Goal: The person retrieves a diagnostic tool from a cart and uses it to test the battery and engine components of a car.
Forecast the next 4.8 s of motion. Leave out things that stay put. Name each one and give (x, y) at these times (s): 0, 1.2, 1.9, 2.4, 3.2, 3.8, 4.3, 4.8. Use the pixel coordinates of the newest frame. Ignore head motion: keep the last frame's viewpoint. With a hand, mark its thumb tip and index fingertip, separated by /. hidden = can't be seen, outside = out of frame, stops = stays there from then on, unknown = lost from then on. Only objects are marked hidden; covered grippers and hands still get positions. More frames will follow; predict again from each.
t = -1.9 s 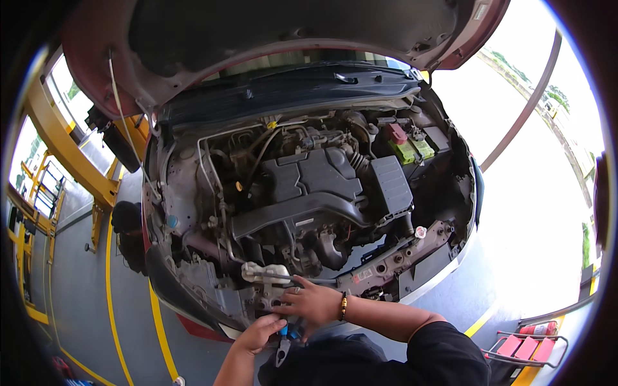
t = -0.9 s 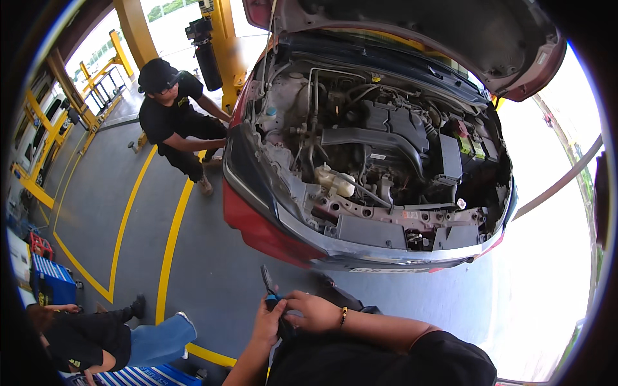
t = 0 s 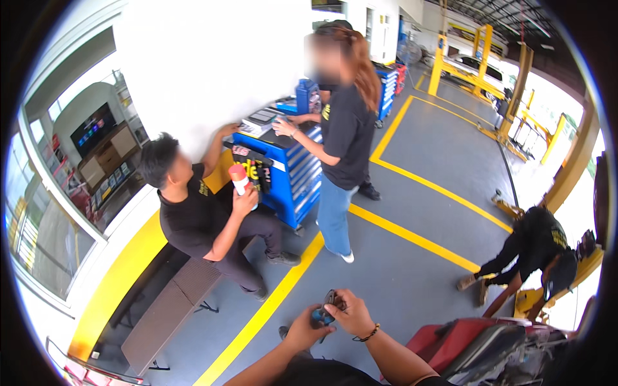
blue-handled pliers: (325, 311) (292, 219) (295, 220) (315, 185) (317, 192) (318, 185) hidden hidden
blue tool cabinet drawer: (305, 145) (305, 145) (322, 154) (329, 145) (329, 145) (329, 145) (320, 155) (308, 155)
left hand: (333, 328)/(318, 307) (291, 221)/(293, 222) (294, 221)/(297, 225) (315, 189)/(318, 190) (322, 201)/(323, 189) (322, 194)/(323, 185) (304, 199)/(305, 190) (296, 217)/(292, 215)
right hand: (328, 307)/(333, 294) (298, 193)/(296, 198) (321, 193)/(324, 196) (323, 184)/(324, 175) (332, 195)/(328, 186) (325, 199)/(327, 192) (313, 211)/(310, 208) (370, 241)/(371, 244)

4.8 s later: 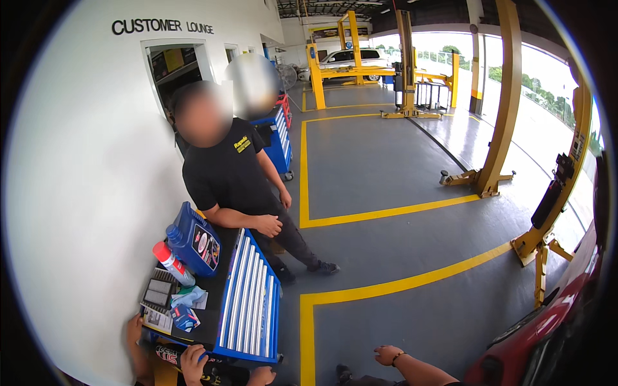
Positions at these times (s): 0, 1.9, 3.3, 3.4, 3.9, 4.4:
left hand: (277, 373)/(271, 370) (352, 186)/(347, 193) (301, 133)/(298, 137) (294, 121)/(291, 124) (286, 103)/(283, 103) (282, 103)/(280, 101)
right hand: (376, 358)/(376, 354) (389, 154)/(389, 156) (324, 115)/(324, 117) (330, 118)/(332, 120) (322, 109)/(323, 111) (316, 114)/(316, 115)

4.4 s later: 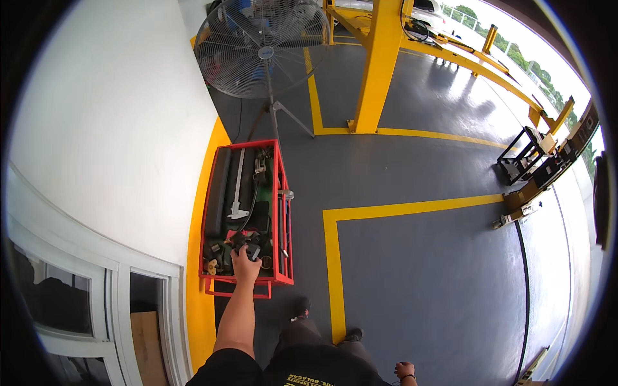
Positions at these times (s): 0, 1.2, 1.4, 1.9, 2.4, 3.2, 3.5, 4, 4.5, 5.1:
red battery tester with clamp leads: hidden (245, 222) (212, 206) (269, 177) (458, 352) hidden hidden hidden hidden hidden
black headlamp with strap: (247, 247) (374, 355) (368, 363) (373, 369) outside hidden hidden hidden hidden hidden
left hand: (256, 259)/(244, 245) (249, 233)/(244, 207) (206, 200)/(217, 192) (232, 151)/(308, 121) (470, 340)/(471, 353) unknown
right hand: (399, 360)/(398, 361) (374, 352)/(370, 351) (369, 359)/(364, 358) (380, 369)/(371, 363) outside unknown

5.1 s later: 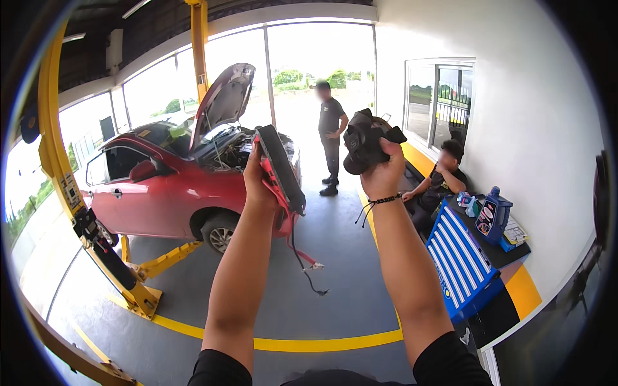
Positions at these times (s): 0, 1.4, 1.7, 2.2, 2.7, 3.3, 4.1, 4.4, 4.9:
red battery tester with clamp leads: (279, 170) (320, 184) (303, 148) (282, 130) (281, 147) (287, 157) (287, 159) (287, 153) (285, 146)
black headlamp with strap: (368, 141) (333, 168) (320, 144) (299, 134) (284, 136) stops
left hand: (255, 143)/(277, 146) (315, 180)/(320, 181) (298, 146)/(304, 144) (284, 129)/(282, 131) (281, 143)/(277, 148) (287, 154)/(280, 158) (285, 156)/(282, 161) (285, 152)/(282, 155) (282, 140)/(277, 141)
right hand: (385, 142)/(374, 125) (336, 164)/(332, 165) (324, 139)/(319, 142) (302, 130)/(296, 134) (285, 133)/(280, 137) (283, 136)/(279, 136) (285, 134)/(278, 138) (284, 136)/(276, 138) (287, 139)/(276, 136)

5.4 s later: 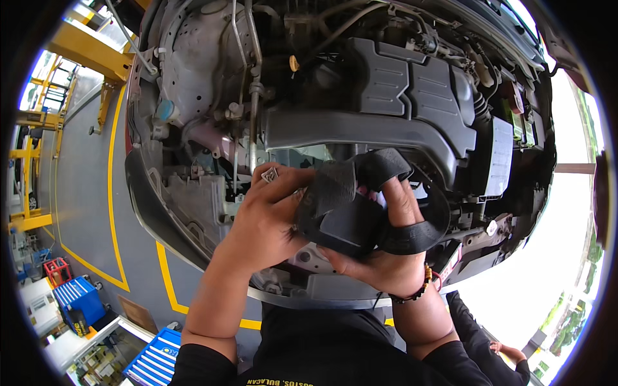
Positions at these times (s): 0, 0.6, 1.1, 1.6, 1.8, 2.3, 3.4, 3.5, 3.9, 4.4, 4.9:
black headlamp with strap: (346, 212) (319, 202) (318, 212) (307, 185) (304, 183) (303, 183) (315, 186) (315, 186) (327, 251) (386, 307) (478, 339)
left hand: (314, 226)/(323, 192) (284, 239)/(282, 194) (291, 251)/(285, 207) (288, 239)/(274, 189) (286, 232)/(272, 190) (288, 241)/(278, 193) (307, 242)/(288, 202) (306, 239)/(287, 199) (308, 248)/(309, 215) (381, 296)/(388, 289) (469, 339)/(478, 315)
right hand: (332, 243)/(377, 165) (298, 241)/(340, 155) (302, 259)/(329, 185) (296, 234)/(325, 165) (300, 230)/(329, 159) (288, 223)/(319, 162) (304, 213)/(323, 162) (303, 212)/(323, 162) (301, 282)/(349, 225) (405, 350)/(426, 308) (469, 363)/(500, 340)

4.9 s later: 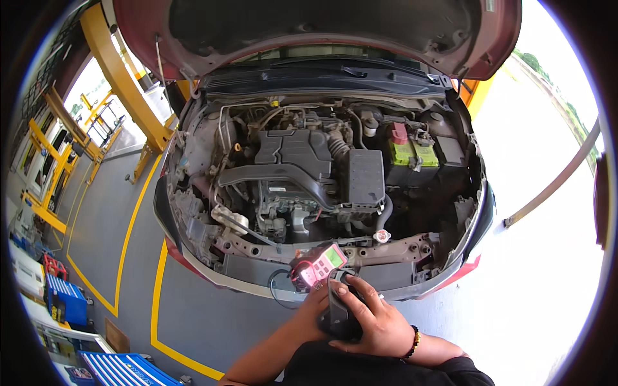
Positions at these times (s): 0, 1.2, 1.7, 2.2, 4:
black headlamp with strap: (341, 311) (418, 263) (427, 247) (429, 241) (263, 261)
left hand: (347, 325)/(347, 292) (406, 277)/(402, 257) (421, 259)/(421, 245) (427, 253)/(424, 240) (266, 268)/(258, 258)
right hand: (337, 342)/(340, 288) (433, 278)/(425, 236) (433, 266)/(433, 224) (437, 260)/(437, 219) (272, 277)/(251, 242)

